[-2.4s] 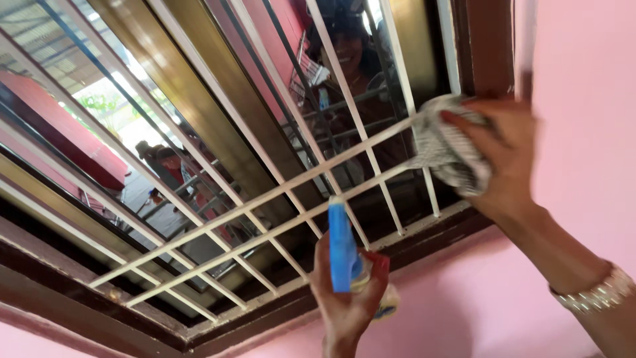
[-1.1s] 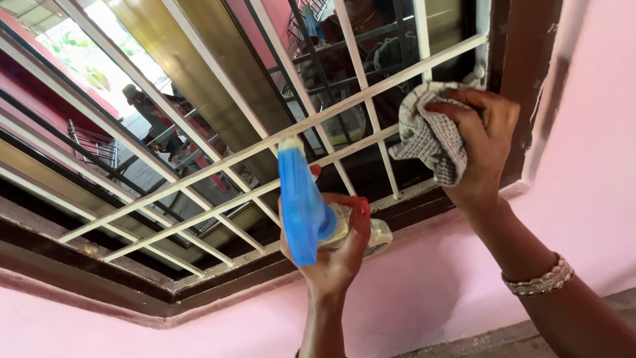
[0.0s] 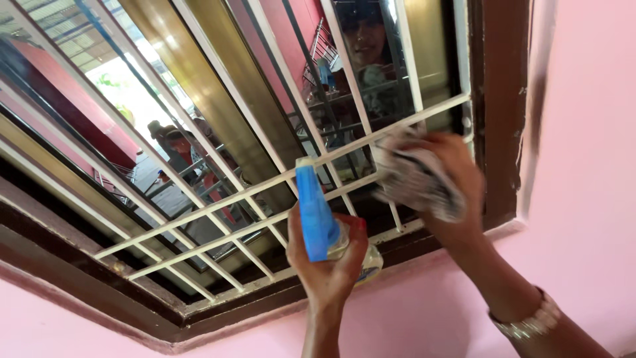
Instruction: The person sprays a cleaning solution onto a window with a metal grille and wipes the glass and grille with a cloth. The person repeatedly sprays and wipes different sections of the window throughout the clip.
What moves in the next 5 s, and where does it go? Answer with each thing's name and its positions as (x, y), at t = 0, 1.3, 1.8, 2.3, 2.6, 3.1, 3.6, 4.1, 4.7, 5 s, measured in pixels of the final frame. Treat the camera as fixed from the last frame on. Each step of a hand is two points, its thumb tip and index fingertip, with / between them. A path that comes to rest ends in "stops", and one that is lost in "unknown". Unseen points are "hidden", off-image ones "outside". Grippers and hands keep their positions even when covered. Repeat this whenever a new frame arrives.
spray bottle with blue nozzle: (328, 233) (316, 237) (288, 265) (309, 276) (285, 268) (284, 261) (263, 277) (277, 282) (282, 290) (281, 289)
white checked cloth: (417, 174) (413, 150) (328, 185) (422, 201) (388, 189) (398, 223) (357, 210) (364, 246) (317, 241) (328, 256)
left hand: (356, 223)/(317, 191) (343, 223)/(303, 196) (316, 252)/(275, 222) (333, 262)/(296, 230) (317, 250)/(270, 221) (314, 250)/(272, 225) (292, 262)/(249, 239) (301, 268)/(259, 246) (308, 280)/(265, 257) (305, 277)/(262, 256)
right hand: (396, 180)/(407, 149) (389, 148)/(401, 117) (324, 191)/(327, 172) (378, 203)/(390, 182) (382, 188)/(392, 175) (398, 234)/(401, 212) (353, 206)/(358, 194) (359, 246)/(366, 234) (313, 239)/(318, 226) (328, 257)/(326, 245)

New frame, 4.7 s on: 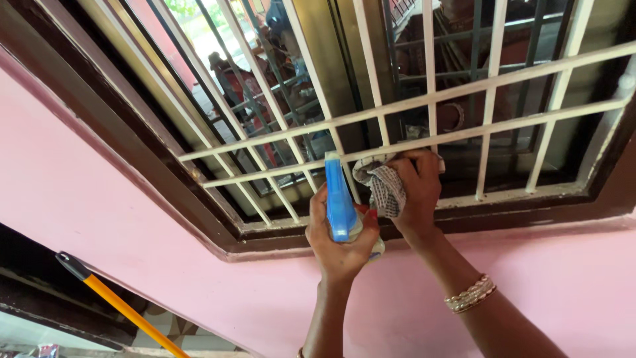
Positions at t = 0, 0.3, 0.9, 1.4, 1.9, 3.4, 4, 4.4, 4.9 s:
spray bottle with blue nozzle: (346, 217) (345, 216) (336, 225) (329, 223) (331, 226) (293, 224) (289, 235) (272, 235) (249, 231)
white checked cloth: (384, 183) (389, 200) (370, 148) (370, 155) (339, 127) (328, 171) (313, 143) (268, 144) (269, 157)
left hand: (372, 214)/(336, 184) (369, 211)/(333, 182) (364, 217)/(328, 189) (357, 214)/(316, 188) (357, 221)/(323, 189) (314, 224)/(287, 190) (309, 237)/(283, 198) (292, 234)/(272, 196) (269, 232)/(240, 199)
right hand: (379, 180)/(388, 168) (388, 202)/(390, 189) (368, 153)/(369, 120) (369, 160)/(366, 130) (326, 126)/(331, 111) (322, 170)/(324, 159) (309, 146)/(301, 123) (257, 151)/(255, 129) (253, 160)/(249, 139)

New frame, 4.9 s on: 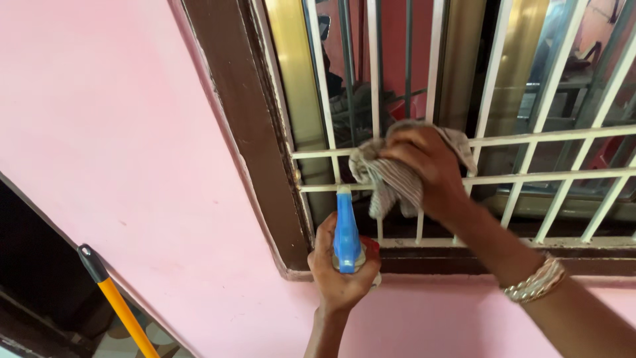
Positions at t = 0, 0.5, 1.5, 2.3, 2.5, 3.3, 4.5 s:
spray bottle with blue nozzle: (348, 246) (343, 244) (342, 248) (338, 238) (334, 239) (338, 251) (367, 246)
white checked cloth: (396, 171) (374, 191) (349, 173) (344, 174) (357, 183) (381, 230) (431, 222)
left hand: (370, 249)/(342, 211) (364, 250)/(336, 208) (365, 248)/(337, 214) (366, 238)/(333, 203) (358, 242)/(326, 203) (367, 250)/(334, 217) (390, 248)/(364, 207)
right hand: (374, 172)/(377, 151) (370, 190)/(365, 157) (349, 188)/(337, 149) (335, 200)/(325, 163) (343, 201)/(335, 180) (374, 234)/(374, 216) (426, 212)/(433, 197)

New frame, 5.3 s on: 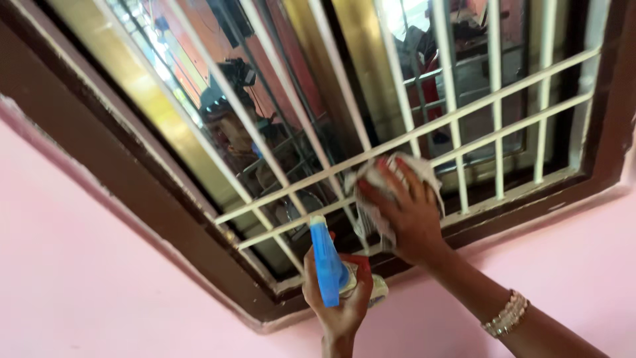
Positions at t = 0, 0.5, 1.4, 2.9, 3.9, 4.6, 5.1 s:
spray bottle with blue nozzle: (337, 273) (364, 262) (360, 257) (383, 258) (384, 257) (386, 249) (424, 228)
white checked cloth: (388, 194) (447, 162) (444, 146) (444, 202) (478, 180) (471, 180) (501, 110)
left hand: (362, 267)/(328, 234) (385, 257)/(354, 228) (386, 256)/(349, 228) (410, 249)/(370, 222) (410, 248)/(369, 223) (410, 242)/(374, 217) (447, 225)/(411, 195)
right hand: (375, 218)/(361, 185) (419, 182)/(422, 146) (428, 192)/(429, 129) (440, 217)/(444, 217) (466, 193)/(479, 178) (459, 200)/(467, 189) (479, 137)/(492, 106)

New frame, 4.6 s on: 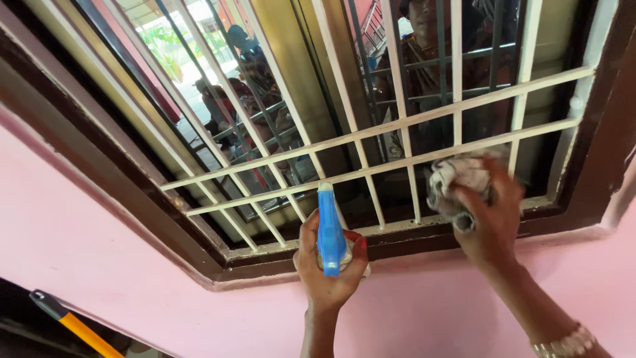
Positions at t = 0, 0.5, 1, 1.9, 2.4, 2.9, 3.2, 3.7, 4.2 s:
spray bottle with blue nozzle: (333, 244) (376, 230) (375, 212) (371, 224) (390, 201) (346, 176) (320, 144) (312, 168) (272, 185)
white checked cloth: (459, 184) (505, 111) (463, 182) (477, 174) (437, 58) (418, 112) outside (389, 89) (312, 86)
left hand: (361, 241)/(328, 209) (403, 232)/(372, 192) (402, 214)/(372, 181) (397, 223)/(372, 186) (418, 192)/(390, 158) (373, 156)/(347, 135) (341, 119)/(317, 105) (338, 141)/(313, 126) (293, 157)/(271, 145)
right hand: (442, 203)/(451, 193) (472, 139)/(493, 105) (452, 201)/(460, 188) (469, 193)/(481, 164) (389, 89)/(422, 41) (402, 126)/(403, 96) (334, 16)/outside (400, 110)/(377, 76) (320, 115)/(285, 83)

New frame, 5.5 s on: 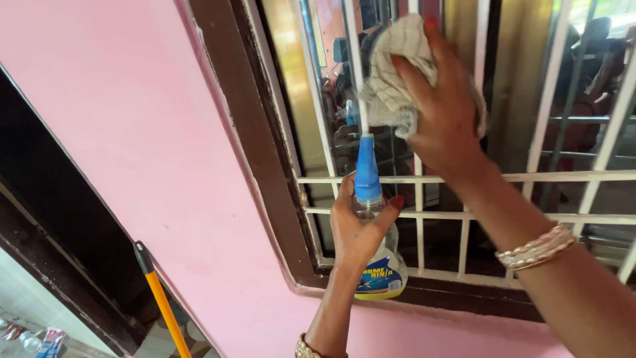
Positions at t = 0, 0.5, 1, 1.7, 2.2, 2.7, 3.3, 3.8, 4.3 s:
spray bottle with blue nozzle: (372, 216) (360, 223) (340, 221) (329, 227) (326, 243) stops
white checked cloth: (407, 80) (419, 149) (356, 117) (330, 112) (346, 121) (365, 182) (359, 175) (367, 192) (380, 205)
left hand: (398, 201)/(374, 177) (384, 205)/(360, 179) (362, 208)/(337, 183) (350, 212)/(327, 190) (347, 237)/(324, 211) (349, 238)/(326, 214) stops
right hand: (405, 97)/(394, 56) (399, 176)/(403, 142) (359, 126)/(349, 101) (350, 133)/(308, 99) (355, 162)/(331, 121) (368, 189)/(336, 180) (350, 182)/(326, 175) (357, 219)/(338, 203) (386, 209)/(360, 196)

